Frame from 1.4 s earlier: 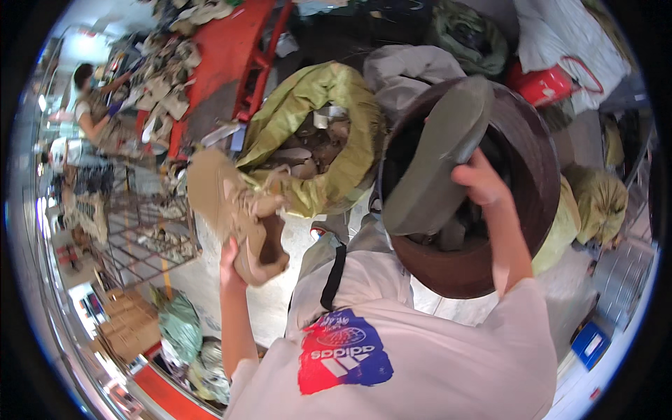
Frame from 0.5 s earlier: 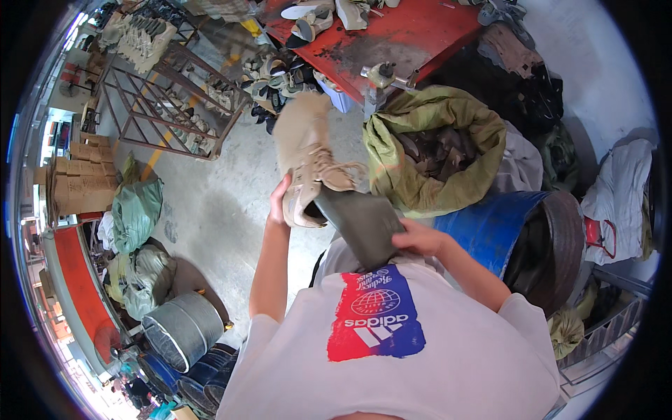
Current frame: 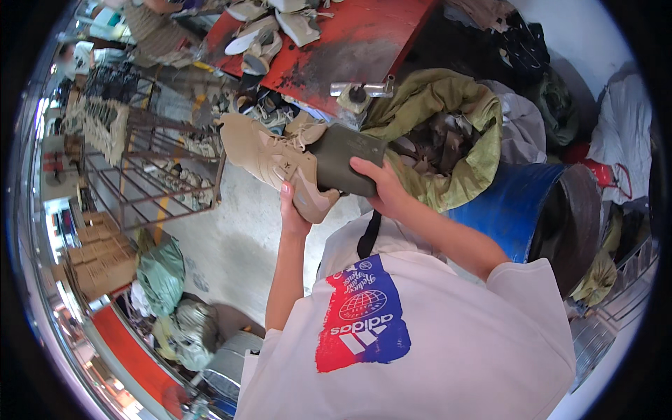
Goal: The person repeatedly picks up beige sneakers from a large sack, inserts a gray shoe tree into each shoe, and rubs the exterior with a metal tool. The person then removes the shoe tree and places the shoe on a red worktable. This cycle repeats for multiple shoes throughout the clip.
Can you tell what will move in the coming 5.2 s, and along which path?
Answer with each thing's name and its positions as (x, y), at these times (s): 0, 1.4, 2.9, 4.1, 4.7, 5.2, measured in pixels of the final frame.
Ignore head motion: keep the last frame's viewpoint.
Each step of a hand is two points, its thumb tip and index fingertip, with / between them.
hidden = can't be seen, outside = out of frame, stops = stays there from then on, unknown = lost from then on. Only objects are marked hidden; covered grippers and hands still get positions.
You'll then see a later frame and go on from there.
beige sneaker: (275, 163) (301, 66) (308, 59) (316, 103) (327, 86) (327, 92)
gray shoe tree: (344, 160) (344, 102) hidden hidden hidden hidden
left hand: (282, 181)/(297, 163) (296, 61)/(284, 60) (306, 42)/(310, 40) (407, 108)/(395, 100) (413, 104)/(400, 98) (406, 118)/(392, 108)
right hand: (356, 158)/(350, 150) (355, 87)/(335, 98) (403, 98)/(404, 93) (369, 150)/(373, 143) (373, 142)/(378, 139) (368, 150)/(374, 148)

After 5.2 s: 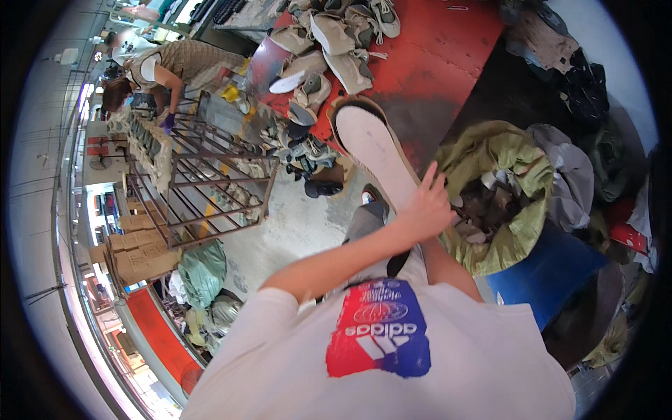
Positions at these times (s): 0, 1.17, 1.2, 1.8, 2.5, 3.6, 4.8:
beige sneaker: (377, 154) (401, 138) (403, 137) (405, 132) (410, 145) (326, 6) hidden
left hand: (452, 216)/(439, 200) (447, 201)/(445, 195) (446, 200)/(445, 194) (414, 155)/(412, 138) (380, 137)/(381, 134) (316, 8)/(312, 12) (319, 282)/(319, 283)
right hand: (415, 209)/(421, 207) (451, 217)/(456, 221) (455, 217)/(460, 221) (430, 120)/(427, 105) (428, 131)/(426, 129) (452, 223)/(449, 221) (475, 225)/(478, 225)

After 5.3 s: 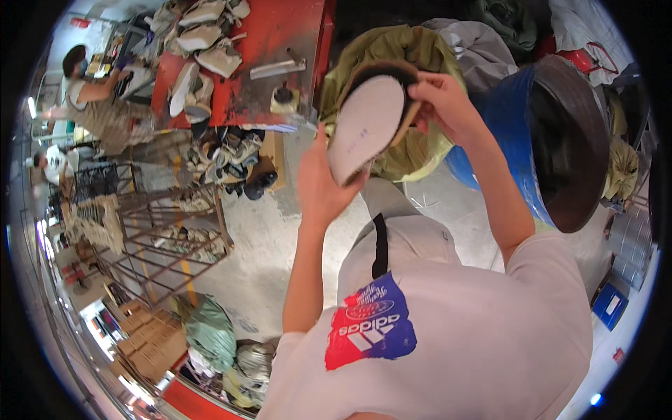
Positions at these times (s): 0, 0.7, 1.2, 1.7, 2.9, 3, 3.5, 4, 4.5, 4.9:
beige sneaker: (370, 121) (422, 194) (489, 164) (445, 206) (364, 210) (351, 214) (277, 220) (229, 144) (220, 97) (221, 99)
gray shoe tree: hidden hidden hidden (500, 119) (567, 178) (546, 203) (360, 182) (273, 126) (287, 106) (271, 88)
left hand: (358, 171)/(316, 131) (421, 225)/(397, 194) (496, 183)/(473, 170) (460, 232)/(440, 222) (367, 253)/(369, 209) (354, 262)/(360, 211) (311, 255)/(303, 205) (225, 148)/(240, 143) (218, 93)/(214, 92) (232, 91)/(222, 93)
right hand: (412, 82)/(401, 88) (463, 214)/(468, 195) (525, 150)/(519, 147) (510, 126)/(517, 135) (625, 184)/(625, 160) (612, 193)/(607, 164) (380, 169)/(366, 157) (283, 112)/(284, 128) (294, 88)/(285, 114) (278, 70)/(283, 62)

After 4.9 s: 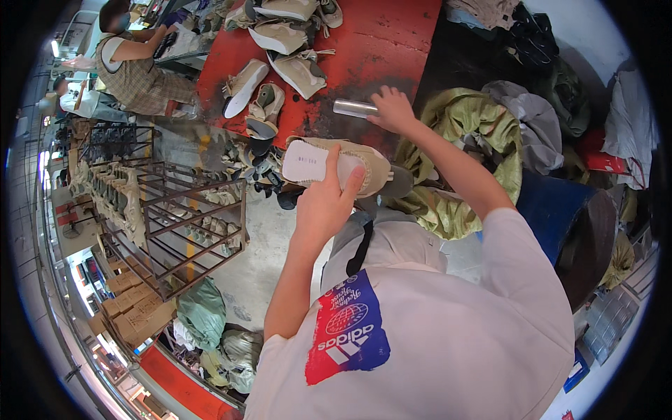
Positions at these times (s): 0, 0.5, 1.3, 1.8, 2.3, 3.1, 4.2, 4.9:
metal shoehorn tool: (359, 108) (398, 115) (419, 193) hidden hidden (405, 125) (370, 114) (370, 114)
beige sneaker: (336, 166) (332, 166) (349, 168) (346, 167) (347, 167) (373, 140) (314, 126) (262, 118)
gray shoe tree: (398, 182) (398, 181) (425, 185) hidden hidden hidden (344, 131) (263, 127)
left hand: (358, 171)/(332, 152) (390, 173)/(375, 149) (404, 175)/(401, 163) (445, 185)/(427, 171) (449, 207)/(430, 189) (347, 132)/(355, 113) (299, 122)/(318, 115) (256, 126)/(276, 119)
right hand: (373, 115)/(380, 107) (441, 139)/(438, 133) (440, 207)/(445, 196) (402, 196)/(403, 185) (399, 213)/(399, 200) (406, 123)/(407, 106) (387, 113)/(375, 86) (470, 220)/(465, 221)

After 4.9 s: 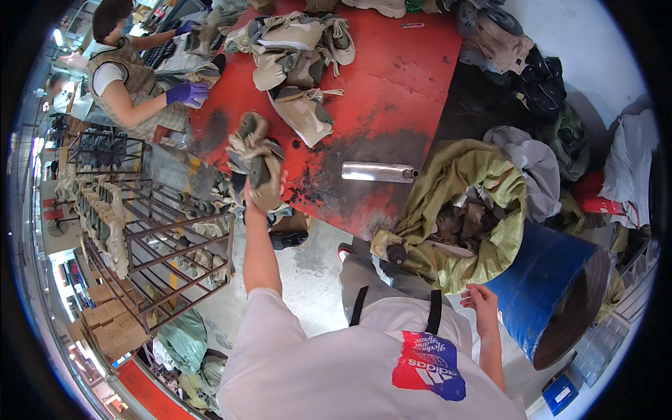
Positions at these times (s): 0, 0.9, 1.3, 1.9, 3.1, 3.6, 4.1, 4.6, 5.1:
beige sneaker: hidden hidden hidden (463, 332) (522, 344) (535, 340) (519, 349) (495, 348) (499, 344)
gray shoe tree: hidden hidden hidden hidden hidden hidden hidden (519, 303) (556, 349)
left hand: (251, 169)/(273, 163) (288, 353)/(290, 358) (310, 355)/(311, 356) (426, 360)/(435, 326) (519, 353)/(516, 333) (529, 352)/(526, 340) (519, 358)/(519, 341) (494, 365)/(488, 351) (497, 361)/(495, 338)
right hand: (472, 288)/(466, 287) (450, 211)/(461, 205) (458, 200)/(466, 195) (491, 361)/(480, 353) (521, 359)/(535, 346) (540, 341)/(541, 336) (519, 313)/(521, 306) (515, 315)/(521, 311) (566, 358)/(572, 345)

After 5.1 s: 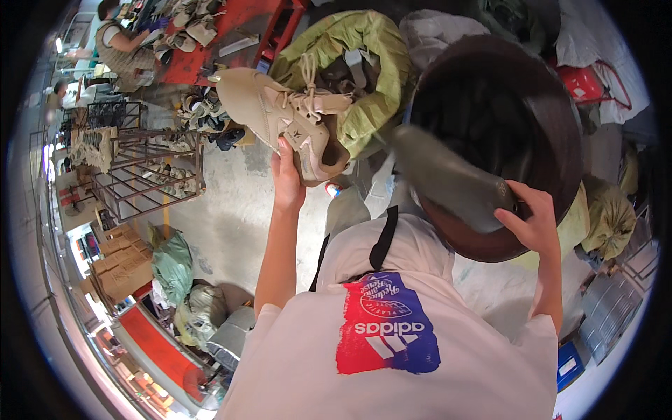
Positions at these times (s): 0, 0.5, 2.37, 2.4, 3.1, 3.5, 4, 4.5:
beige sneaker: (284, 121) (199, 167) (168, 69) (168, 69) (165, 78) (168, 76) (172, 69) (163, 70)
gray shoe tree: (457, 181) (267, 234) (212, 76) (212, 75) (198, 82) (200, 80) (197, 64) (187, 61)
left hand: (276, 140)/(294, 126) (204, 201)/(225, 174) (163, 71)/(169, 67) (164, 69)/(171, 66) (154, 89)/(162, 81) (159, 81)/(165, 75) (169, 62)/(177, 66) (180, 62)/(177, 54)
right hand: (497, 209)/(502, 182) (290, 222)/(296, 182) (216, 63)/(207, 78) (217, 60)/(206, 76) (206, 70)/(200, 85) (209, 67)/(201, 85) (250, 42)/(252, 36) (262, 34)/(265, 29)

